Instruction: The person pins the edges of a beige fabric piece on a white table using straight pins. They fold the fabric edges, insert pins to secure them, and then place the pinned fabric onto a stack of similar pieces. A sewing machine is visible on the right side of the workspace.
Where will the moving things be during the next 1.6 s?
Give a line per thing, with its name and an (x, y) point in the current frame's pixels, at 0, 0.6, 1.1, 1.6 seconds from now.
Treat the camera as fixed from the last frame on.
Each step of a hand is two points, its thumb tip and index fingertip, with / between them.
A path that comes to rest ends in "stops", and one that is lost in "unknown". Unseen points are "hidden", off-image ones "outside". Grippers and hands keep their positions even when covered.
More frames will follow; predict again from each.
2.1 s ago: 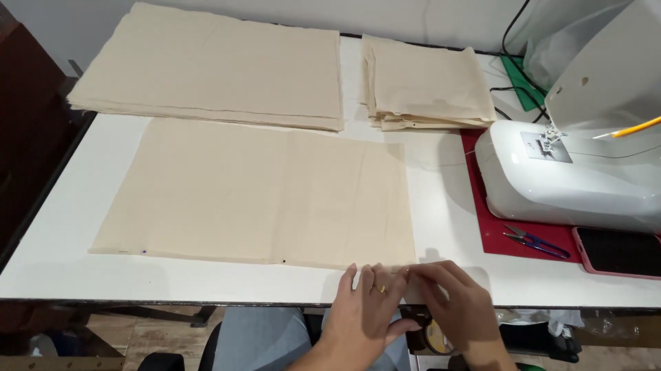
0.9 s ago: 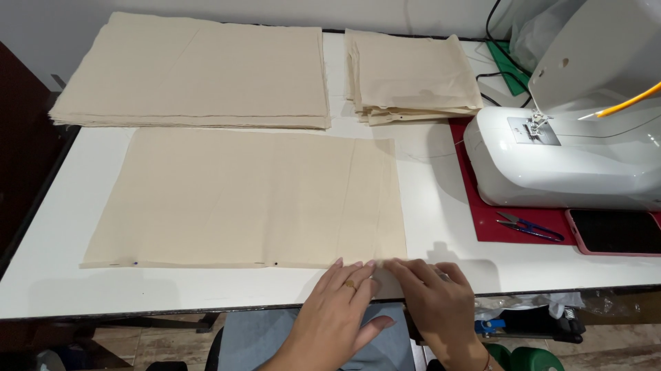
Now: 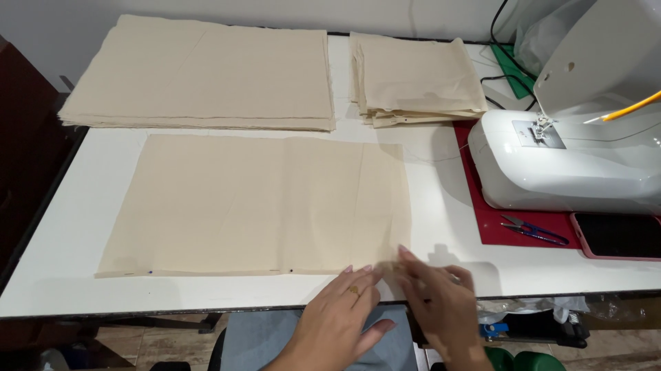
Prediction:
beige fabric piece: (266, 204) (280, 206) (320, 214) (329, 219)
left hand: (396, 323)/(373, 298) (382, 329)/(364, 309) (186, 307)/(185, 266) (263, 326)/(267, 306)
right hand: (401, 280)/(404, 252) (432, 284)/(426, 264) (446, 252)/(461, 255) (447, 172)/(454, 159)

